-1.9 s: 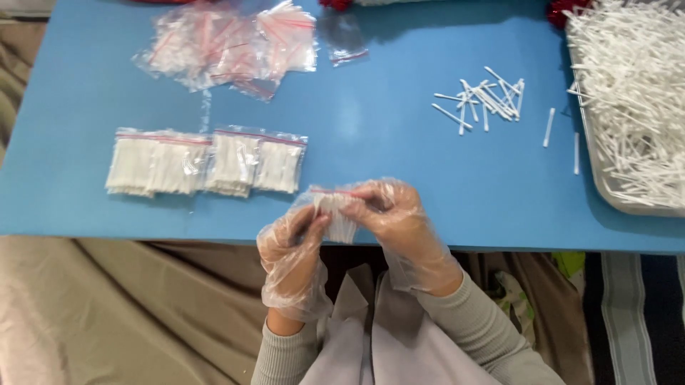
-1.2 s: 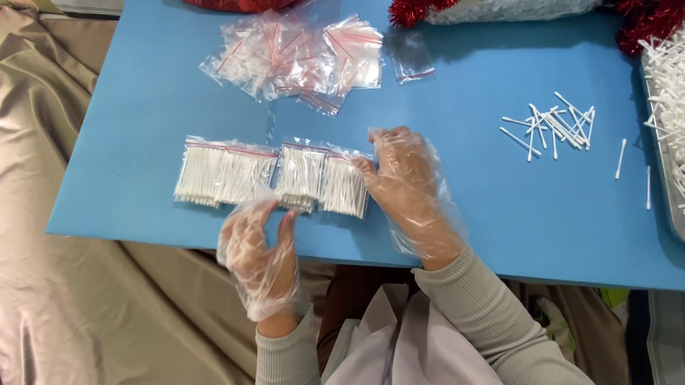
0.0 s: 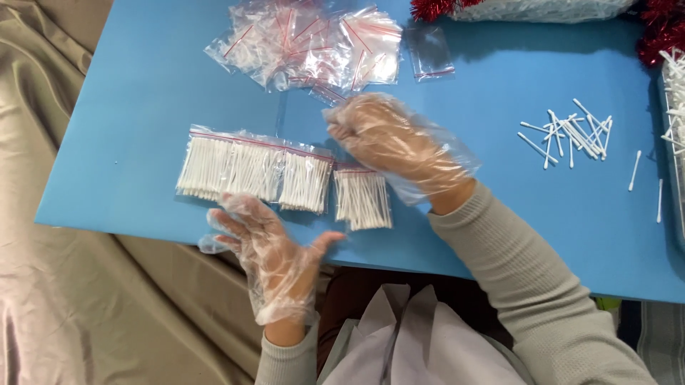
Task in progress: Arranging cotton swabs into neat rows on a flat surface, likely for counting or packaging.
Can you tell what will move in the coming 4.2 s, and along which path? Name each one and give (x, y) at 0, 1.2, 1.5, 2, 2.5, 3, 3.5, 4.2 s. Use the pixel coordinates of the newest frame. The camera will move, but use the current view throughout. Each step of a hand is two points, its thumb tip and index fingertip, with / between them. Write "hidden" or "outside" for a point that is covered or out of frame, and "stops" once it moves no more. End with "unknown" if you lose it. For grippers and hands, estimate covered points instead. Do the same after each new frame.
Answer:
zip bag of cotton swabs: (362, 198) (362, 198) (362, 198) (349, 188) (332, 184) (325, 174) (359, 157) (359, 157)
zip bag of cotton swabs: (306, 180) (306, 180) (306, 180) (303, 182) (299, 178) (295, 169) (321, 162) (321, 162)
stacked zip bags of cotton swabs: (230, 167) (230, 167) (230, 167) (234, 167) (235, 165) (233, 160) (241, 153) (241, 153)
left hand: (345, 239)/(243, 199) (320, 248)/(212, 210) (241, 227)/(140, 198) (256, 209)/(176, 159) (269, 209)/(184, 156) (268, 195)/(179, 152) (269, 262)/(191, 251) (599, 261)/(613, 217)
right hand: (350, 126)/(336, 117) (378, 176)/(403, 101) (364, 250)/(390, 162) (326, 224)/(362, 149) (307, 220)/(347, 148) (302, 209)/(343, 141) (374, 242)/(431, 161) (679, 241)/outside

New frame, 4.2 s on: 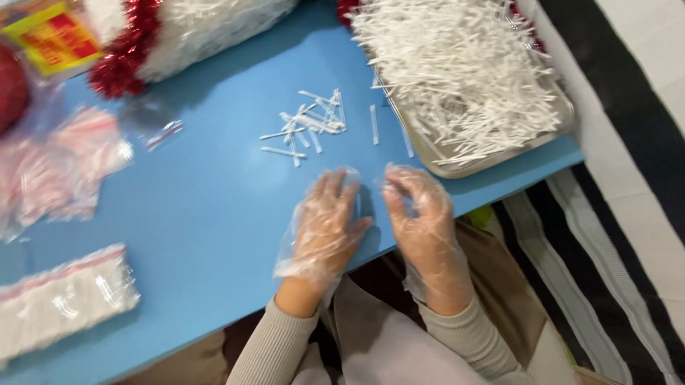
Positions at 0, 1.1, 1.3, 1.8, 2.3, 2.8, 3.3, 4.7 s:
handful of cotton swabs: hidden hidden hidden hidden (428, 130) (425, 116) (414, 121) (285, 157)
left hand: (371, 223)/(358, 181) (420, 140)/(414, 131) (429, 142)/(422, 120) (432, 148)/(422, 131) (425, 138)/(419, 135) (412, 120)/(410, 126) (405, 111)/(395, 111) (265, 195)/(263, 172)
right hand: (383, 186)/(386, 174) (440, 134)/(425, 135) (466, 124)/(464, 97) (461, 122)/(434, 103) (467, 131)/(442, 123) (447, 105)/(436, 89) (416, 129)/(425, 130) (315, 177)/(303, 154)

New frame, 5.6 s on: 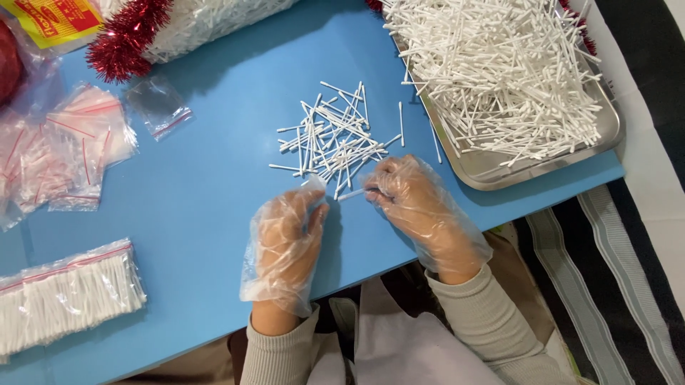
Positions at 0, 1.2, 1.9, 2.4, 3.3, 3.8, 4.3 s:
white cotton swab: (354, 194) (258, 255) (270, 248) stops
white cotton swab: hidden hidden hidden hidden hidden (354, 168) (329, 217)
left hand: (321, 204)/(319, 194) (278, 239)/(280, 246) (268, 238)/(269, 246) (256, 225)/(254, 228) (300, 234)/(292, 236) (353, 215)/(345, 209) (330, 212)/(314, 196)
right hand: (369, 191)/(370, 190) (275, 255)/(272, 252) (336, 217)/(334, 219) (347, 178)/(357, 178) (355, 185)/(357, 191) (367, 173)/(369, 181) (357, 217)/(366, 217)

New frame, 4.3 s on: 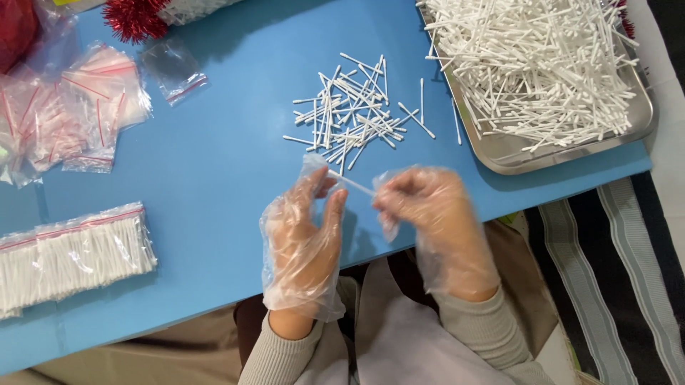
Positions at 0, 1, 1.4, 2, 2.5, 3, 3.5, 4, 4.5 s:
white cotton swab: (352, 183) (294, 212) stops
white cotton swab: hidden hidden hidden hidden hidden (323, 209) (321, 194) (312, 210) hidden
left hand: (345, 188)/(329, 172) (316, 234)/(295, 222) (310, 230)/(291, 220) (350, 166)/(337, 172) (332, 171)/(323, 184) (322, 208)/(312, 223) (297, 225)/(290, 219) (306, 223)/(302, 223) (282, 189)/(301, 187)
right hand: (372, 195)/(380, 195) (315, 231)/(320, 243) (334, 219)/(334, 224) (357, 155)/(352, 143) (364, 148)/(357, 139) (319, 213)/(324, 207) (323, 201)/(322, 198) (307, 214)/(320, 230) (373, 168)/(362, 155)

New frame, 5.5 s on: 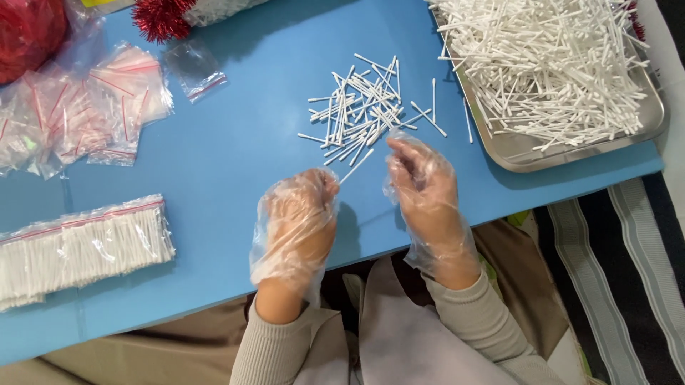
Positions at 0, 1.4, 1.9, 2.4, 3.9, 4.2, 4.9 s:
white cotton swab: (356, 166) (341, 196) (328, 200) stops
white cotton swab: hidden hidden hidden hidden (344, 181) (328, 188) (332, 198)
left hand: (336, 183)/(327, 201) (334, 228)/(308, 220) (331, 217)/(310, 217) (365, 170)/(348, 166) (299, 196)/(290, 190) (306, 207)/(299, 211) (340, 230)/(310, 214)
right hand: (389, 164)/(383, 140) (350, 208)/(359, 223) (352, 195)/(347, 198) (366, 152)/(372, 157) (331, 180)/(330, 180) (325, 197)/(327, 194) (337, 201)/(333, 200)

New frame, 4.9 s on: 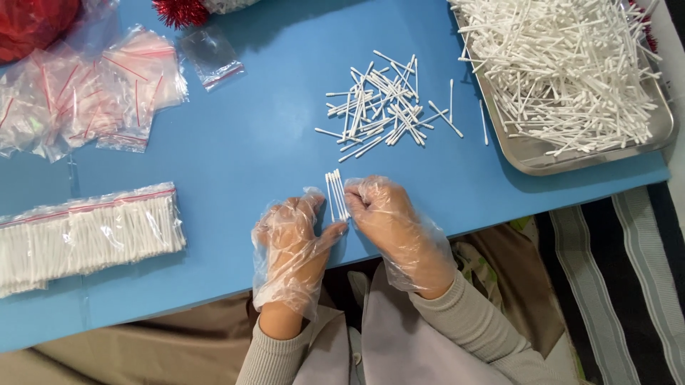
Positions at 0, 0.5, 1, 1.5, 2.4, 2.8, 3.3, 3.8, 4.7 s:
white cotton swab: (330, 198) (330, 198) (323, 190) (302, 188) hidden hidden hidden (295, 182) (295, 182)
white cotton swab: (335, 197) (335, 197) (326, 190) (305, 188) hidden hidden hidden (303, 183) (303, 183)
white cotton swab: (338, 197) (338, 197) (329, 191) (307, 189) hidden hidden hidden (306, 183) (306, 183)
white cotton swab: (341, 195) (337, 191) (331, 191) (309, 188) hidden hidden hidden (308, 183) (308, 183)
white cotton swab: (344, 192) (341, 190) (334, 190) (311, 188) hidden hidden hidden (310, 182) (310, 182)
white cotton swab: hidden (361, 146) (361, 146) (361, 146) (361, 146) (357, 142) (344, 157) (333, 199) (317, 190)
left hand: (351, 224)/(320, 208) (330, 223)/(304, 210) (345, 226)/(318, 209) (319, 221)/(295, 214) (349, 173)/(328, 169) (335, 164)/(326, 164) (305, 201)/(299, 199) (296, 219)/(293, 214) (288, 210)/(287, 208)
right hand: (348, 196)/(344, 194) (355, 187)/(350, 191) (340, 196)/(336, 204) (313, 197)/(316, 213) (372, 148)/(370, 144) (375, 149)/(368, 144) (397, 144)/(387, 137) (345, 190)/(341, 195) (313, 185)/(313, 209)

